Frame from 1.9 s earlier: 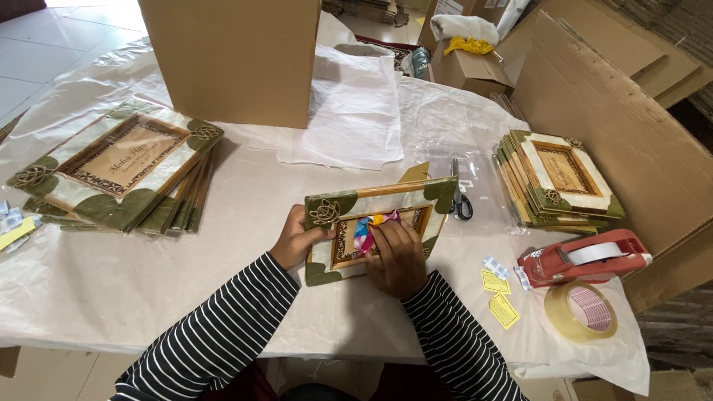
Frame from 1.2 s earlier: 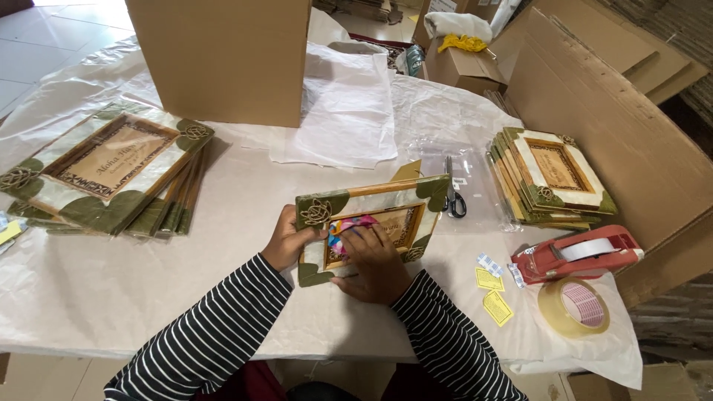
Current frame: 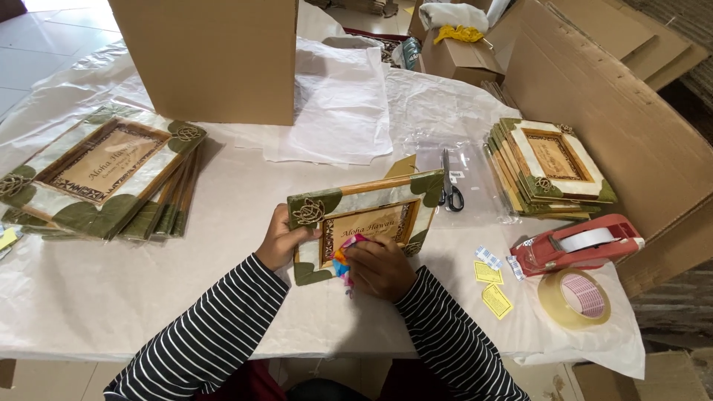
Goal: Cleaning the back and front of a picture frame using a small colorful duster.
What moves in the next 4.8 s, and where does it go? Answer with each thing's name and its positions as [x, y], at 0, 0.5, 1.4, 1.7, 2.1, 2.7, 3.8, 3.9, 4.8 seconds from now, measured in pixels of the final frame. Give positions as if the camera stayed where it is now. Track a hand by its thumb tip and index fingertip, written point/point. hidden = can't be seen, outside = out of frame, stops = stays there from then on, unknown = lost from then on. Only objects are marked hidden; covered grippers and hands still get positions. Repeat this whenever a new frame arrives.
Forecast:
small colorful duster cloth: [345, 258] [348, 230] [350, 255] [358, 253] [363, 248] [362, 227] [371, 245] [373, 243] [388, 217]
right hand: [351, 265]/[349, 261] [352, 248]/[348, 228] [358, 257]/[357, 259] [365, 257]/[366, 257] [369, 252]/[367, 250] [370, 238]/[369, 220] [381, 245]/[385, 250] [385, 243]/[388, 247] [403, 217]/[403, 216]

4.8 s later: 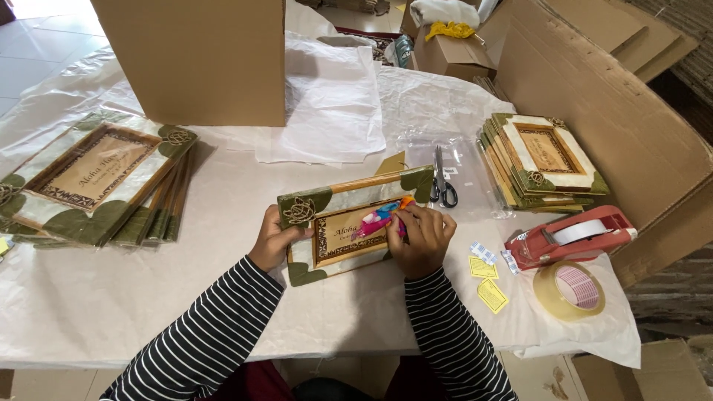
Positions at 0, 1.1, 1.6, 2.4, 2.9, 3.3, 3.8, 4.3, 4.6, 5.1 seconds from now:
small colorful duster cloth: [382, 216] [368, 235] [368, 221] [356, 247] [344, 257] [341, 257] [344, 255] [348, 249] [348, 244] [344, 227]
right hand: [398, 215]/[397, 215] [381, 235]/[375, 230] [389, 222]/[384, 214] [368, 247]/[366, 247] [355, 258]/[352, 254] [348, 261]/[343, 257] [347, 259]/[342, 252] [352, 255]/[350, 248] [357, 252]/[351, 244] [347, 250]/[353, 226]

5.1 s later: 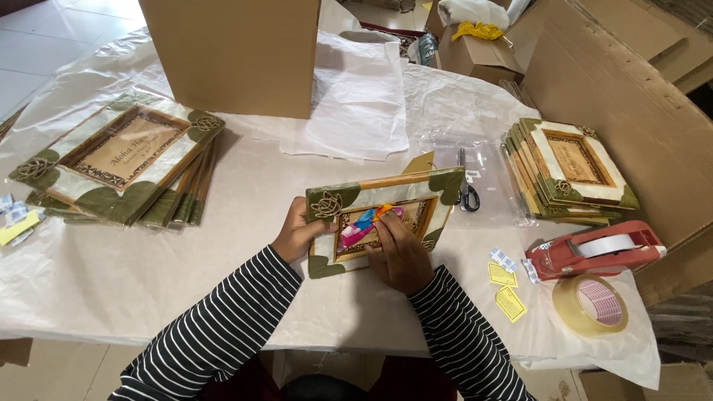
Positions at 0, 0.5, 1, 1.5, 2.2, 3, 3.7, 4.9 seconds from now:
small colorful duster cloth: [365, 223] [348, 237] [349, 257] [342, 258] [346, 242] [350, 243] [347, 218] [349, 254]
right hand: [367, 246]/[375, 222] [349, 266]/[350, 233] [361, 270]/[359, 259] [354, 266]/[349, 253] [361, 249]/[351, 233] [356, 251]/[349, 237] [350, 240]/[351, 216] [350, 252]/[363, 254]

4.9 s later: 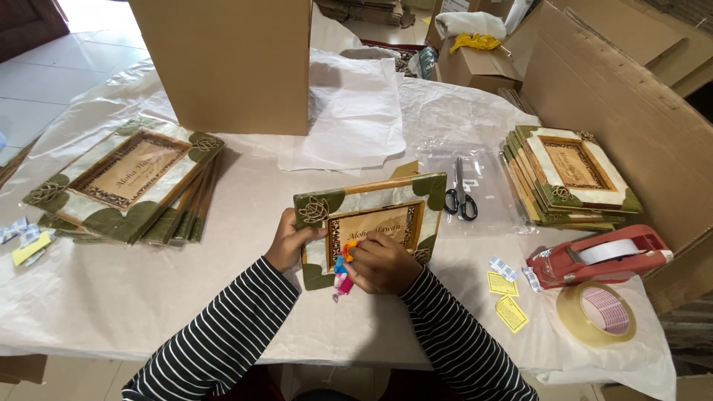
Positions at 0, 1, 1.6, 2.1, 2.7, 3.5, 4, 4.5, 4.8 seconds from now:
small colorful duster cloth: [344, 265] [355, 235] [361, 234] [354, 246] [357, 255] [369, 239] [383, 218] [388, 216] [385, 225]
right hand: [346, 263]/[359, 264] [366, 232]/[365, 228] [366, 239]/[373, 238] [353, 258]/[367, 254] [357, 266]/[359, 260] [365, 253]/[368, 248] [385, 227]/[381, 226] [390, 220]/[388, 218] [391, 230]/[386, 231]

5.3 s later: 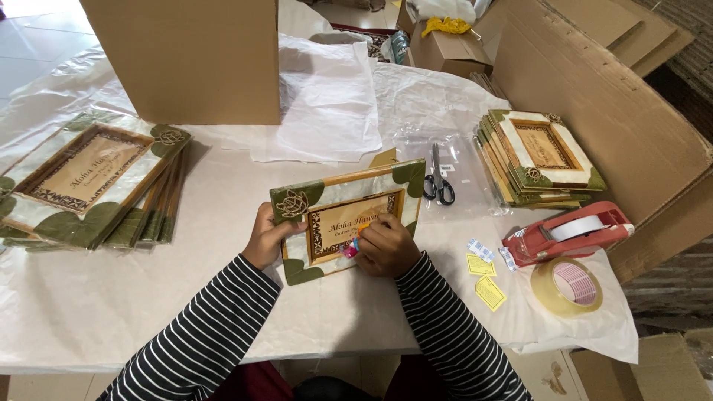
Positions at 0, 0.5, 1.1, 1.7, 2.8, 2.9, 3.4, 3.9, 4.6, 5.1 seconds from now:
small colorful duster cloth: [356, 241] [368, 221] [385, 204] [378, 227] [374, 211] [376, 208] [345, 225] [321, 204] [388, 169] [403, 172]
right hand: [362, 245]/[368, 251] [366, 231]/[369, 224] [392, 206]/[386, 206] [386, 225]/[385, 226] [379, 215]/[375, 215] [383, 211]/[379, 212] [348, 240]/[342, 233] [321, 214]/[315, 212] [394, 177]/[387, 165] [410, 173]/[405, 161]

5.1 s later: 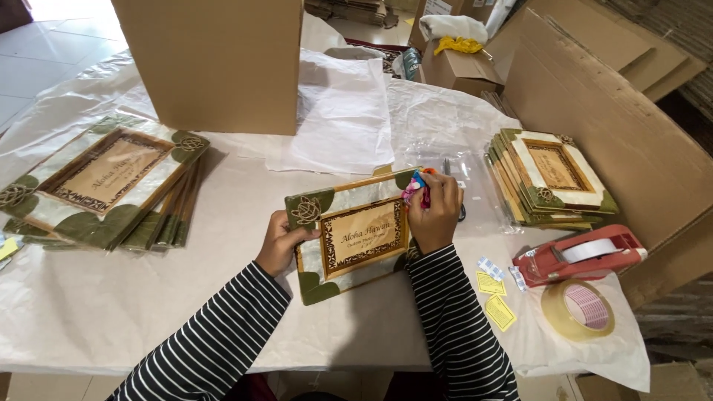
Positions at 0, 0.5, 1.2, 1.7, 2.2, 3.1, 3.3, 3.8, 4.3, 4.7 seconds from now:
small colorful duster cloth: [418, 186] [419, 192] [396, 188] [369, 203] [340, 218] [332, 229] [332, 234] [328, 246] [313, 253] [305, 268]
left hand: [322, 231]/[313, 234] [325, 233]/[315, 238] [320, 231]/[313, 234] [322, 230]/[315, 234] [327, 236]/[312, 244] [325, 235]/[312, 244] [327, 239]/[314, 245] [308, 218]/[316, 243] [318, 218]/[313, 240] [323, 211]/[323, 216]
right hand: [424, 188]/[420, 176] [424, 193]/[423, 182] [394, 198]/[393, 175] [366, 216]/[355, 202] [342, 232]/[338, 229] [333, 245]/[329, 238] [334, 248]/[327, 241] [338, 273]/[326, 263] [316, 274]/[308, 265] [309, 283]/[304, 281]

